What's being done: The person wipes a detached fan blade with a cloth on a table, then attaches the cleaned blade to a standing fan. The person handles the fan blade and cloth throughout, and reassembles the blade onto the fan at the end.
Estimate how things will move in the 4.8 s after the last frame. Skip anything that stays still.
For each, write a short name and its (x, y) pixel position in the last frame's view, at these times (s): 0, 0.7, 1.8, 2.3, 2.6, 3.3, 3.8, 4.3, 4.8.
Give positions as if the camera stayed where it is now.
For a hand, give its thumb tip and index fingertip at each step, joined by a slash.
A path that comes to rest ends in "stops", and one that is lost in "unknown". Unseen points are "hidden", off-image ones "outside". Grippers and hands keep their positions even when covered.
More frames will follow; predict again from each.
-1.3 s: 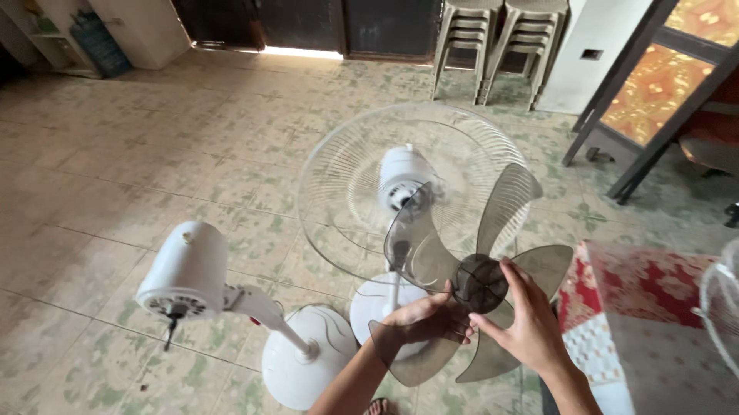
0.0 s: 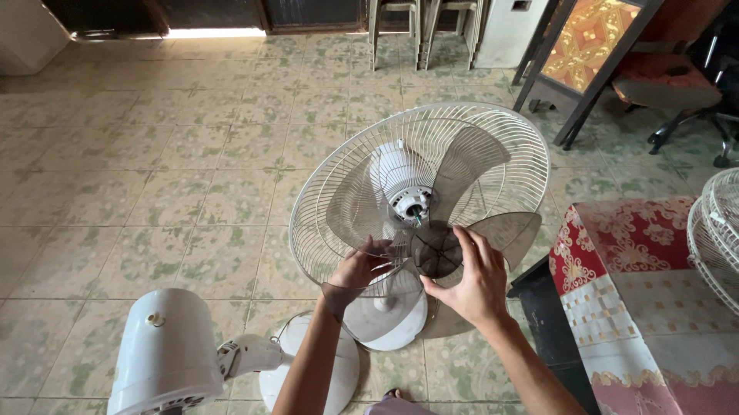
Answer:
translucent gray fan blade: (438, 250) (452, 246) (458, 243) (458, 245) (455, 243) (438, 238) (436, 240) (440, 244) (472, 279)
left hand: (366, 238)/(389, 244) (373, 237)/(393, 243) (416, 237)/(420, 239) (409, 230)/(417, 231) (416, 232)/(418, 237) (426, 243)/(435, 235) (428, 243)/(436, 233) (428, 244)/(436, 236) (443, 258)/(446, 255)
right hand: (425, 274)/(457, 226) (435, 268)/(476, 227) (438, 263)/(487, 228) (436, 265)/(487, 230) (434, 262)/(484, 228) (416, 257)/(465, 222) (415, 260)/(464, 223) (420, 268)/(468, 232) (439, 293)/(485, 261)

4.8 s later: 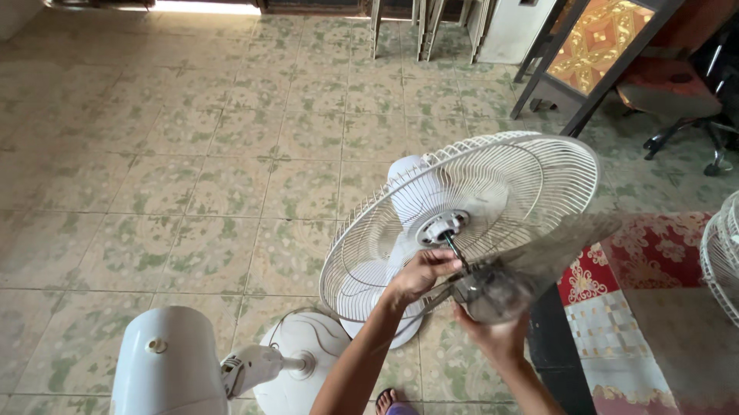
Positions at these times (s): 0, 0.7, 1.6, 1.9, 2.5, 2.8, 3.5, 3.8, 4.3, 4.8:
translucent gray fan blade: (493, 293) (488, 305) (474, 303) (482, 318) (492, 330) (484, 319) (464, 278) (454, 260) (439, 245) (450, 256)
left hand: (457, 264)/(460, 261) (466, 281)/(469, 279) (463, 293)/(461, 295) (457, 287)/(457, 290) (459, 290)/(460, 291) (458, 290)/(460, 291) (452, 268)/(462, 270) (445, 256)/(450, 263) (437, 257)/(439, 253) (439, 247)/(446, 252)
right hand: (455, 305)/(509, 275) (458, 327)/(507, 297) (447, 323)/(502, 286) (459, 343)/(504, 307) (472, 351)/(518, 316) (480, 325)/(515, 301) (443, 302)/(498, 263) (436, 287)/(487, 249) (421, 269)/(470, 238) (424, 276)/(481, 254)

